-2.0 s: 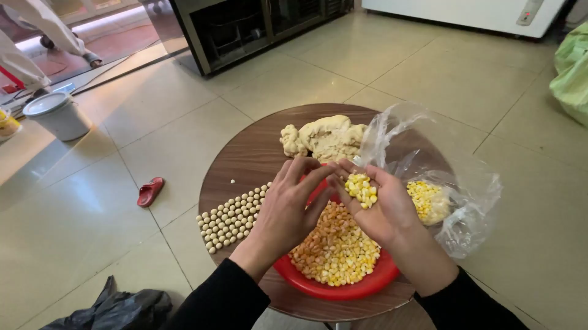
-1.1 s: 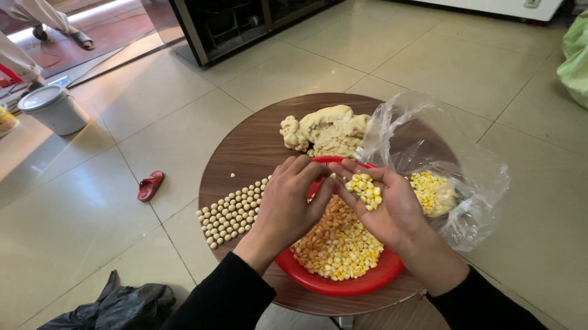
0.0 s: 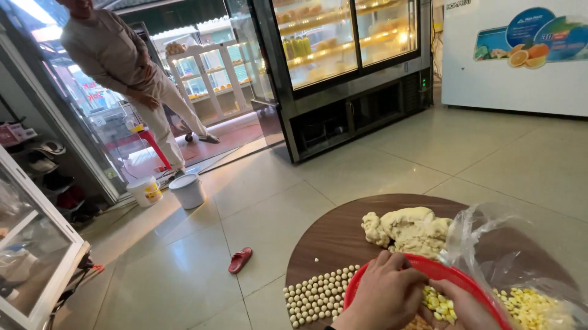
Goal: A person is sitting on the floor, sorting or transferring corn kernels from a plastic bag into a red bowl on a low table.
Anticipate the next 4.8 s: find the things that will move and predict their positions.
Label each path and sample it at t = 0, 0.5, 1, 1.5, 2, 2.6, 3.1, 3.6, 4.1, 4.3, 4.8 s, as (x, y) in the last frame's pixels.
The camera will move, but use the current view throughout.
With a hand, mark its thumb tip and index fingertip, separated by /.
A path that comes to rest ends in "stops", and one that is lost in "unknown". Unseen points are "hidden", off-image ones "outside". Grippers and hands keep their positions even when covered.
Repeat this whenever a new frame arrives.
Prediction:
handful of yellow corn kernels: (439, 304) (441, 295) (443, 296) (443, 304) (453, 297) (460, 298) (445, 308) (463, 295) (454, 301) (447, 308) (459, 300)
left hand: (422, 285)/(430, 283) (418, 272)/(424, 275) (409, 266)/(414, 262) (423, 283)/(424, 280) (418, 269)/(419, 276) (455, 314)/(454, 289) (440, 288)/(433, 286) (412, 269)/(412, 271) (435, 283)/(434, 274) (433, 284)/(430, 283) (410, 270)/(415, 263)
right hand: (429, 277)/(421, 276) (441, 272)/(428, 271) (441, 268)/(419, 269) (448, 270)/(426, 276) (455, 268)/(426, 266) (456, 259)/(432, 263) (434, 279)/(422, 276) (452, 269)/(434, 271) (443, 267)/(420, 283) (437, 267)/(420, 291) (472, 276)/(433, 272)

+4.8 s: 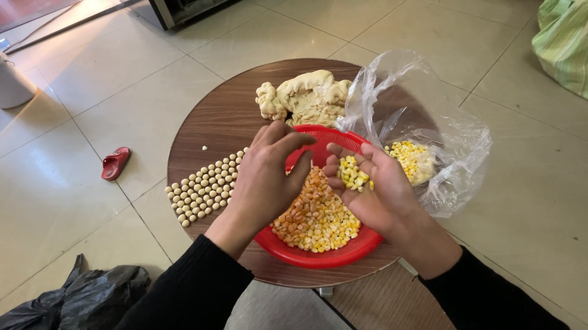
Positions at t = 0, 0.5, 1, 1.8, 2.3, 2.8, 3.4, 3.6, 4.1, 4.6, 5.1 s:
left hand: (309, 154)/(314, 146) (332, 169)/(337, 156) (319, 160)/(323, 156) (318, 169)/(318, 166) (318, 167)/(319, 165) (333, 172)/(333, 165) (333, 174)/(330, 166) (335, 172)/(329, 172) (326, 163)/(323, 162) (319, 168)/(322, 160) (327, 171)/(326, 168)
right hand: (367, 148)/(331, 150) (373, 147)/(337, 143) (364, 148)/(329, 142) (361, 148)/(326, 143) (362, 145)/(329, 136) (365, 149)/(333, 142) (362, 149)/(327, 142) (360, 148)/(327, 142) (363, 148)/(329, 141) (370, 141)/(335, 132) (367, 141)/(330, 135)

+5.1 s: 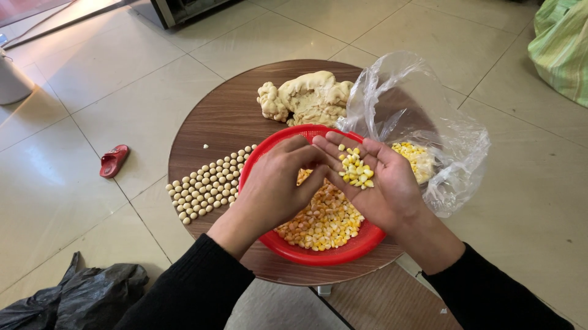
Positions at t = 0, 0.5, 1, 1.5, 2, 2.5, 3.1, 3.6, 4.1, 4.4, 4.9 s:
handful of yellow corn kernels: (356, 168) (349, 176) (346, 181) (359, 168) (355, 180) (359, 170) (371, 159) (355, 172) (363, 168) (365, 162) (352, 164)
left hand: (329, 170)/(327, 167) (322, 161)/(329, 151) (323, 168)/(326, 162) (321, 167)/(317, 166) (346, 185)/(346, 173) (332, 164)/(331, 163) (310, 145)/(312, 143) (355, 189)/(355, 179) (350, 173)/(353, 160) (333, 174)/(325, 179) (352, 187)/(338, 187)
right hand: (368, 141)/(331, 135) (368, 149)/(330, 148) (363, 151)/(326, 155) (372, 137)/(333, 136) (358, 146)/(328, 145) (367, 147)/(340, 143) (382, 133)/(353, 127) (367, 140)/(328, 140) (377, 142)/(345, 133) (385, 138)/(352, 128) (375, 141)/(345, 134)

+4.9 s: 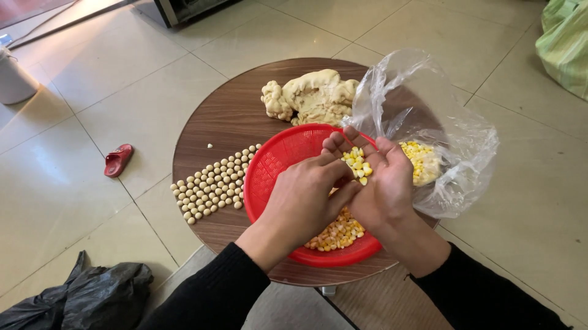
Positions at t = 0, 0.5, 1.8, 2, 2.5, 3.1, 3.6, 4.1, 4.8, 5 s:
handful of yellow corn kernels: (357, 164) (372, 156) (372, 152) (371, 153) (356, 164) (364, 160) (351, 171) (358, 165) (364, 164) (355, 171)
left hand: (358, 187)/(343, 187) (331, 172)/(333, 172) (320, 154)/(327, 152) (313, 153)/(321, 152) (336, 169)/(332, 164) (329, 174)/(333, 170) (336, 168)/(337, 163) (328, 158)/(327, 154) (323, 156)/(326, 152) (334, 163)/(336, 159)
right hand: (380, 140)/(350, 133) (389, 136)/(362, 122) (397, 125)/(358, 116) (391, 124)/(352, 118) (374, 131)/(330, 130) (381, 130)/(339, 126) (365, 143)/(335, 136) (375, 134)/(333, 132) (380, 134)/(342, 130) (369, 140)/(331, 139)

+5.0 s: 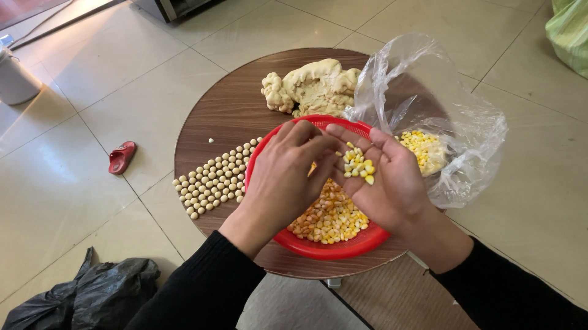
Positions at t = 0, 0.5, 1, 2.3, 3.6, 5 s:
left hand: (335, 154)/(338, 151) (333, 155)/(334, 157) (336, 154)/(339, 142) (348, 170)/(335, 172) (342, 163)/(343, 158) (344, 174)/(339, 172)
right hand: (372, 130)/(332, 131) (372, 128)/(332, 129) (366, 135)/(346, 134) (376, 129)/(331, 128) (385, 121)/(341, 118) (379, 122)/(332, 122)

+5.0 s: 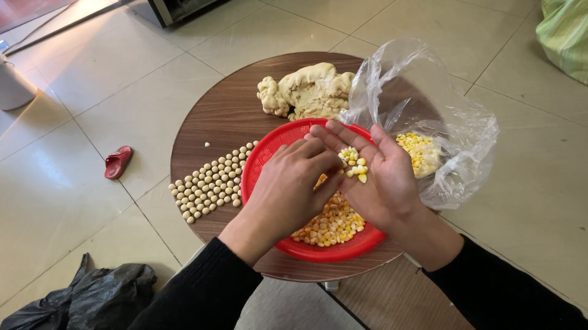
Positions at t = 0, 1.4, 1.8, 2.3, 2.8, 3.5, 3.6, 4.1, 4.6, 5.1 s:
handful of yellow corn kernels: (353, 162) (353, 161) (363, 153) (351, 177) (355, 158) (354, 163) (355, 163) (358, 153) (349, 160) (353, 165)
left hand: (339, 176)/(334, 175) (349, 176)/(338, 176) (329, 175)/(337, 161) (350, 175)/(355, 170) (343, 165)/(338, 163) (359, 179)/(358, 177) (357, 180)/(352, 180) (336, 170)/(337, 163) (351, 174)/(339, 173) (350, 174)/(345, 169)
right hand: (373, 125)/(327, 126) (373, 123)/(326, 123) (389, 117)/(346, 117) (363, 127)/(314, 130) (380, 120)/(332, 121) (380, 119)/(319, 126) (380, 120)/(318, 127) (396, 112)/(338, 119) (382, 121)/(321, 127) (377, 122)/(315, 130)

